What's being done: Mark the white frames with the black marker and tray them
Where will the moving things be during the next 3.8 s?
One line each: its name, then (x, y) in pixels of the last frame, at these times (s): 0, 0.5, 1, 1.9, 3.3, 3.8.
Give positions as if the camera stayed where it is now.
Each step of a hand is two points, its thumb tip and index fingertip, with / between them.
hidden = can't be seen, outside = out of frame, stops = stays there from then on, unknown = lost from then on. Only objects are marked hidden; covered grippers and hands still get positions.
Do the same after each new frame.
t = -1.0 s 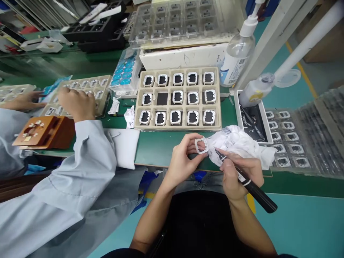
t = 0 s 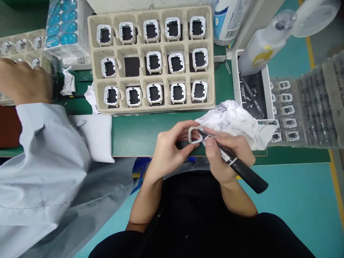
black marker: (235, 163) (235, 162) (237, 161) (227, 167) (231, 163) (231, 163)

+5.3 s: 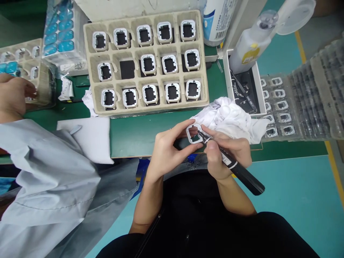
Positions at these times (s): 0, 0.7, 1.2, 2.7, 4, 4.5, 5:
white square frame: (194, 133) (193, 134) (193, 134) (194, 134) (102, 40) (112, 53) (125, 69)
white square frame: (148, 64) (148, 64) (148, 64) (148, 64) (148, 64) (148, 62) (133, 80)
left hand: (205, 147)/(198, 122) (195, 140)/(199, 125) (193, 139)/(198, 125) (194, 139)/(198, 125) (136, 70)/(129, 49) (154, 74)/(149, 62) (163, 100)/(140, 68)
right hand: (207, 143)/(211, 147) (205, 143)/(213, 144) (200, 141)/(204, 145) (200, 138)/(202, 140) (210, 140)/(218, 143) (212, 142)/(217, 145) (212, 142)/(219, 144)

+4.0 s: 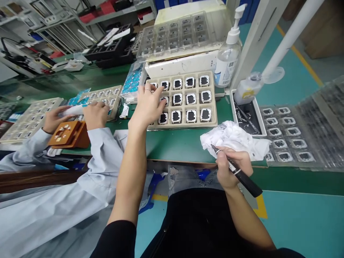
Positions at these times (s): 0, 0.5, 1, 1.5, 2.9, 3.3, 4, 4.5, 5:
black marker: (238, 171) (235, 171) (238, 173) (233, 168) (226, 166) (224, 167) (225, 165) (228, 167) (227, 165)
white square frame: (153, 87) (158, 94) (164, 102) stops
white square frame: (177, 99) (177, 99) (175, 111) (198, 144) (200, 146) stops
left hand: (167, 102)/(166, 91) (178, 104)/(176, 97) (184, 120)/(173, 102) (205, 153)/(201, 140) (204, 152)/(204, 143) (204, 153)/(204, 143) (204, 153)/(205, 143) (207, 155)/(204, 139) (205, 153)/(205, 140)
right hand: (216, 151)/(222, 154) (217, 152)/(221, 155) (217, 153)/(223, 155) (210, 152)/(217, 155) (204, 148)/(206, 148) (204, 149)/(203, 149) (205, 147)/(205, 149) stops

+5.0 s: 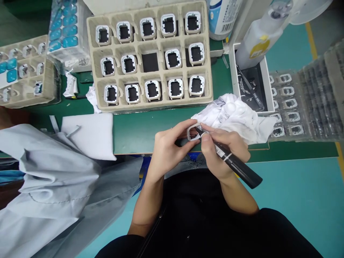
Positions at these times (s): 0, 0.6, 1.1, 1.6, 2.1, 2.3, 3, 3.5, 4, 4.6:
black marker: (230, 158) (232, 158) (235, 159) (233, 159) (233, 159) (232, 159) (241, 163) (242, 166) (238, 163) (247, 164)
white square frame: (194, 132) (194, 133) (194, 132) (195, 133) (195, 133) (194, 133) (194, 135) (194, 136) (194, 138) (196, 139)
left hand: (198, 139)/(199, 123) (198, 138)/(200, 122) (204, 144)/(198, 117) (201, 142)/(198, 119) (200, 140)/(199, 121) (198, 139)/(199, 122) (204, 150)/(200, 119) stops
right hand: (200, 134)/(203, 136) (200, 133)/(203, 137) (202, 136)/(207, 139) (201, 134)/(205, 137) (201, 134)/(205, 136) (202, 133)/(204, 137) (209, 141)/(211, 153) (210, 146)/(214, 151) (205, 142)/(213, 143) (219, 141)/(229, 144)

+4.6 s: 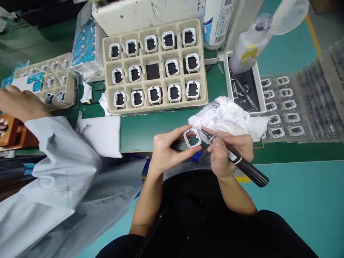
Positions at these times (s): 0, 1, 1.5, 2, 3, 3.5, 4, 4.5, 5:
black marker: (236, 158) (240, 164) (241, 163) (238, 162) (229, 155) (215, 144) (214, 146) stops
white square frame: (192, 138) (165, 93) (150, 70) stops
white square frame: (172, 67) (174, 68) (172, 116) (182, 123) (180, 123) (180, 125) (183, 128) stops
left hand: (202, 149)/(195, 129) (179, 74)/(176, 61) (178, 103)/(173, 101) (187, 131)/(189, 114) (188, 133)/(182, 115) (190, 132)/(182, 119) (189, 132)/(185, 121) stops
right hand: (211, 139)/(220, 141) (222, 144)/(227, 147) (223, 144)/(226, 149) (220, 144)/(224, 148) (204, 137)/(212, 137) (187, 128)/(196, 129) stops

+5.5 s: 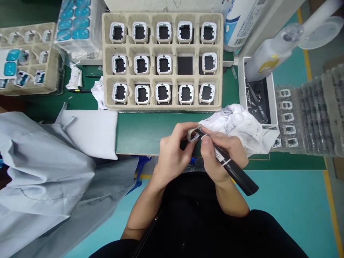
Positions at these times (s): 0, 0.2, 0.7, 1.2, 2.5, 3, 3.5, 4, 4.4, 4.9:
black marker: (228, 163) (225, 165) (227, 162) (228, 163) (228, 161) (232, 160) (231, 161) (235, 165) (249, 169) (244, 168)
white square frame: (194, 133) (194, 133) (193, 134) (194, 134) (193, 134) (193, 135) (192, 134) (192, 135) (190, 122) (187, 62)
left hand: (196, 138)/(197, 125) (197, 138)/(197, 126) (198, 137)/(196, 126) (198, 139)/(195, 128) (199, 140)/(196, 127) (199, 139)/(197, 128) (209, 146)/(193, 127) (206, 148)/(194, 126) (200, 131)/(193, 109) (198, 69)/(201, 55)
right hand: (200, 137)/(204, 138) (198, 139)/(201, 139) (199, 136)/(202, 139) (199, 138)/(202, 141) (201, 137)/(205, 138) (200, 137)/(206, 140) (199, 139)/(207, 140) (203, 142)/(209, 146) (224, 147)/(227, 150) (221, 144)/(230, 146)

